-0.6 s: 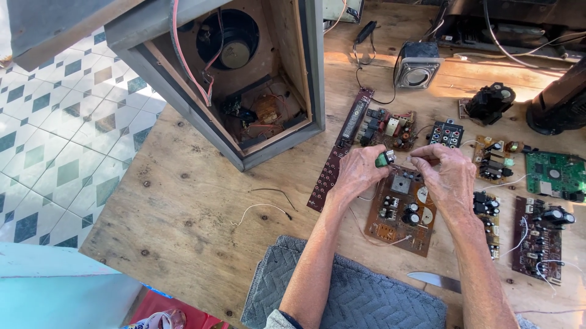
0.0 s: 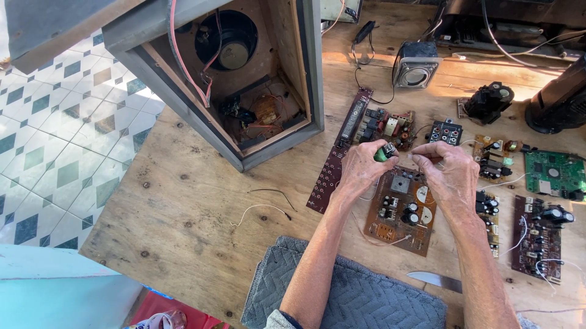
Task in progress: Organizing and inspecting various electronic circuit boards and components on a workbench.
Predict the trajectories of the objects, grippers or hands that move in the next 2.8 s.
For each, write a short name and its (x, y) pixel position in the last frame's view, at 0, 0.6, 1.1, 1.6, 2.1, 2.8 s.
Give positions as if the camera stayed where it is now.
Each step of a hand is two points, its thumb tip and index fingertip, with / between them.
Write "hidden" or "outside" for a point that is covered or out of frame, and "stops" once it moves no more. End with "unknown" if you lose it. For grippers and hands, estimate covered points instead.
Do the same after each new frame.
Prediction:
left hand: (398, 159)/(391, 154) (406, 162)/(403, 153) (403, 164)/(399, 157) (400, 162)/(394, 158) (398, 161)/(394, 157) (400, 156)/(391, 162)

